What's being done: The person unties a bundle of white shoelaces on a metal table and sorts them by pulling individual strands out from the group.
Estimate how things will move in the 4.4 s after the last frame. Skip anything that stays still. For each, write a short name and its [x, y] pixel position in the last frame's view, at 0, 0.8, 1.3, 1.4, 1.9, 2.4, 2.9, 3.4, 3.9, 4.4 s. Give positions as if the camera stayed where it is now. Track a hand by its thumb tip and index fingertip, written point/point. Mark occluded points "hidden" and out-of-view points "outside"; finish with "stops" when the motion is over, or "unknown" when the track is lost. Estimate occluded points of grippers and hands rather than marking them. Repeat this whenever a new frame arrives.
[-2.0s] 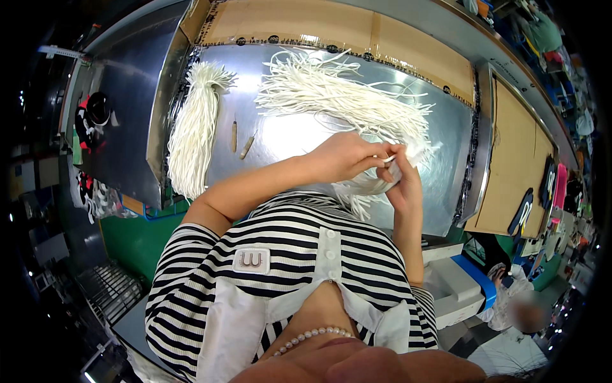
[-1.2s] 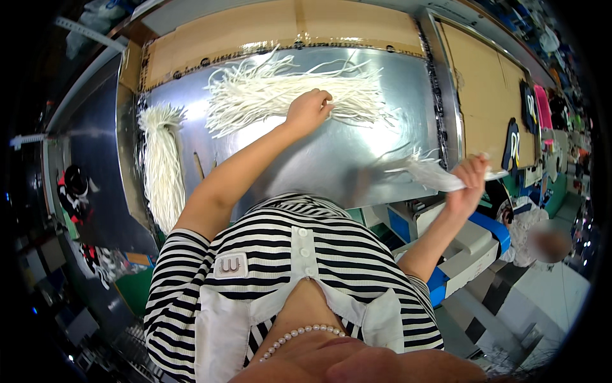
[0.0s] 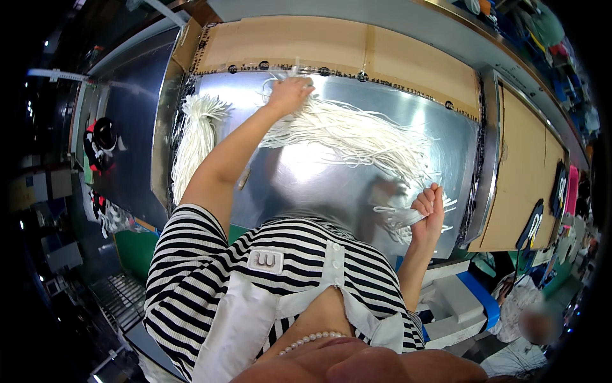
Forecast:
bunch of white shoelaces: [411, 215] [391, 215] [356, 216] [344, 211] [341, 199] [341, 181] [336, 191] [332, 197] [335, 204] [331, 208]
single white shoelace: [296, 73] [207, 68] [210, 140] hidden hidden hidden hidden hidden hidden hidden
left hand: [311, 89]/[308, 82] [175, 63]/[176, 56] [305, 167]/[301, 112] [331, 194]/[335, 142] [326, 172]/[326, 135] [333, 155]/[335, 153] [329, 141]/[336, 131] [339, 175]/[338, 167] [297, 99]/[298, 94] [266, 84]/[265, 80]
right hand: [441, 189]/[436, 187] [422, 179]/[412, 177] [366, 188]/[359, 170] [348, 190]/[344, 174] [343, 169]/[340, 162] [358, 147]/[346, 145] [362, 145]/[333, 152] [371, 151]/[329, 167] [353, 166]/[343, 177] [353, 167]/[340, 179]

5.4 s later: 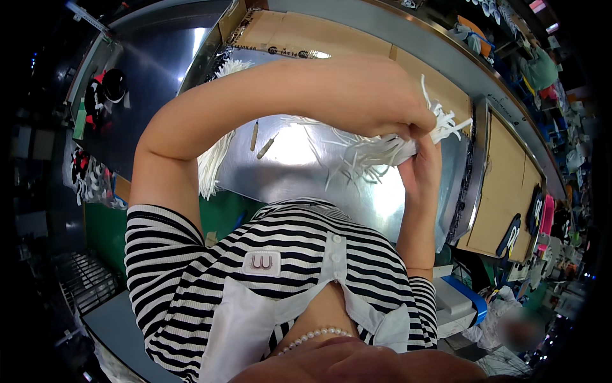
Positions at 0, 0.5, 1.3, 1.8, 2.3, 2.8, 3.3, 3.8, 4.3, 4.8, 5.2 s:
bunch of white shoelaces: [397, 148] [410, 204] [408, 187] [440, 218] [478, 258] [408, 207] [390, 202] [471, 248] [464, 254] [421, 218] [439, 205]
single white shoelace: hidden hidden hidden hidden hidden [393, 164] [375, 163] [365, 163] [361, 158] [384, 131] [453, 139]
left hand: [404, 136]/[402, 127] [378, 120]/[378, 121] [360, 180]/[362, 177] [390, 146]/[390, 142] [341, 169]/[342, 166] [395, 110]/[395, 115] [404, 181]/[405, 176] [351, 166]/[352, 167] [344, 181]/[345, 176] [386, 119]/[385, 123] [449, 109]/[443, 114]
right hand: [425, 119]/[411, 109] [444, 189]/[436, 182] [418, 168]/[412, 164] [472, 209]/[471, 201] [508, 274]/[509, 266] [444, 188]/[440, 184] [421, 177]/[413, 170] [517, 278]/[515, 277] [504, 260]/[503, 256] [454, 200]/[450, 202] [464, 183]/[462, 179]

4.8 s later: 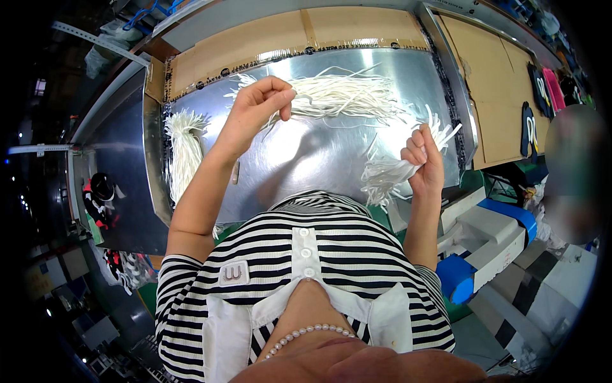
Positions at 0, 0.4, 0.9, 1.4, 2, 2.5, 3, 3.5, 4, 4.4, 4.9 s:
bunch of white shoelaces: [400, 168] [403, 148] [378, 149] [348, 140] [338, 138] [421, 147] [390, 161] [458, 178] [435, 177] [353, 172] [378, 160]
single white shoelace: [285, 110] [329, 78] [339, 64] [321, 71] [316, 100] hidden hidden hidden hidden hidden hidden
left hand: [289, 95]/[293, 98] [316, 46]/[323, 54] [327, 33]/[339, 34] [305, 19]/[308, 14] [304, 77]/[305, 72] [314, 156]/[319, 148] [381, 130]/[388, 121] [320, 138]/[313, 130] [322, 148]/[318, 147] [340, 153]/[339, 151] [309, 183]/[307, 180]
right hand: [427, 130]/[424, 134] [420, 107]/[414, 105] [387, 109]/[382, 107] [337, 112]/[338, 115] [353, 94]/[339, 92] [449, 122]/[433, 125] [404, 133]/[392, 124] [521, 169]/[510, 141] [474, 150]/[458, 136] [359, 136]/[349, 136] [403, 120]/[395, 111]

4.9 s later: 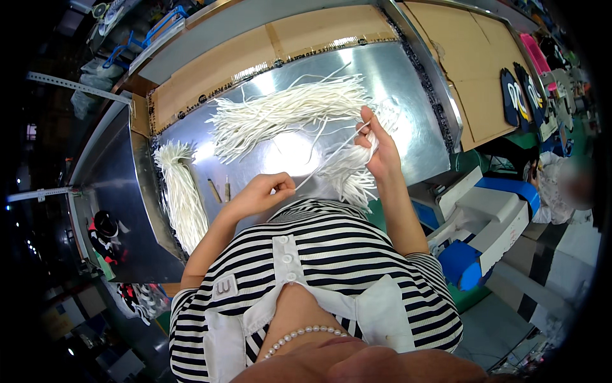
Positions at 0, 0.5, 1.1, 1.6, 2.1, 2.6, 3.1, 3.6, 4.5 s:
bunch of white shoelaces: [358, 161] [411, 172] [371, 177] [419, 173] [368, 180] [387, 173] [442, 160] [425, 164] [396, 153]
left hand: [292, 195]/[290, 192] [302, 170]/[298, 162] [348, 184]/[344, 178] [329, 141]/[327, 131] [357, 163]/[355, 159] [371, 182]/[372, 174] [314, 135]/[310, 123] [285, 122]/[283, 117] [332, 88]/[338, 79]
right hand: [375, 116]/[366, 109] [459, 149]/[450, 150] [385, 139]/[372, 141] [460, 147]/[451, 137] [376, 144]/[368, 142] [395, 147]/[386, 140] [488, 142]/[486, 122] [455, 138]/[447, 125] [417, 120]/[413, 115]

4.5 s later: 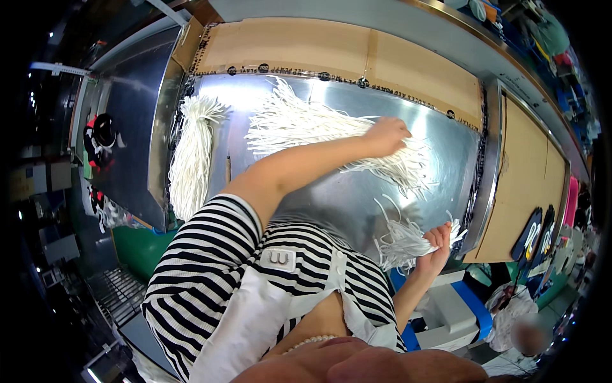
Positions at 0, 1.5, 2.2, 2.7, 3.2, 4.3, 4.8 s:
bunch of white shoelaces: [413, 243] [462, 241] [470, 271] [442, 283] [426, 266] [449, 225] [385, 221]
left hand: [399, 143]/[410, 140] [279, 163]/[276, 155] [300, 152]/[300, 148] [352, 176]/[347, 171] [400, 210]/[398, 211] [434, 268]/[452, 194] [425, 213]/[437, 208]
right hand: [448, 229]/[450, 224] [529, 226]/[523, 219] [530, 271]/[530, 261] [495, 281]/[493, 273] [464, 251]/[463, 243] [448, 203]/[447, 192] [397, 214]/[358, 173]

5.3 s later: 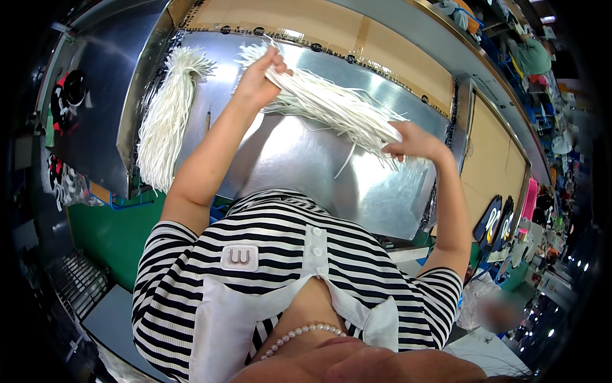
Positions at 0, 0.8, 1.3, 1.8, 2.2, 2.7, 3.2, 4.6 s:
knotted white shoelace: hidden hidden hidden hidden hidden [400, 126] [496, 165] [317, 152]
left hand: [270, 47]/[274, 53] [249, 70]/[242, 58] [333, 126]/[338, 121] [324, 131]/[330, 126] [331, 127]/[337, 117] [328, 123]/[335, 116] [343, 123]/[349, 114] [310, 143]/[314, 133]
right hand: [385, 147]/[385, 142] [354, 134]/[351, 129] [346, 128]/[349, 124] [354, 124]/[353, 122] [344, 129]/[348, 123] [408, 131]/[407, 130] [502, 169]/[492, 160] [327, 163]/[330, 152]

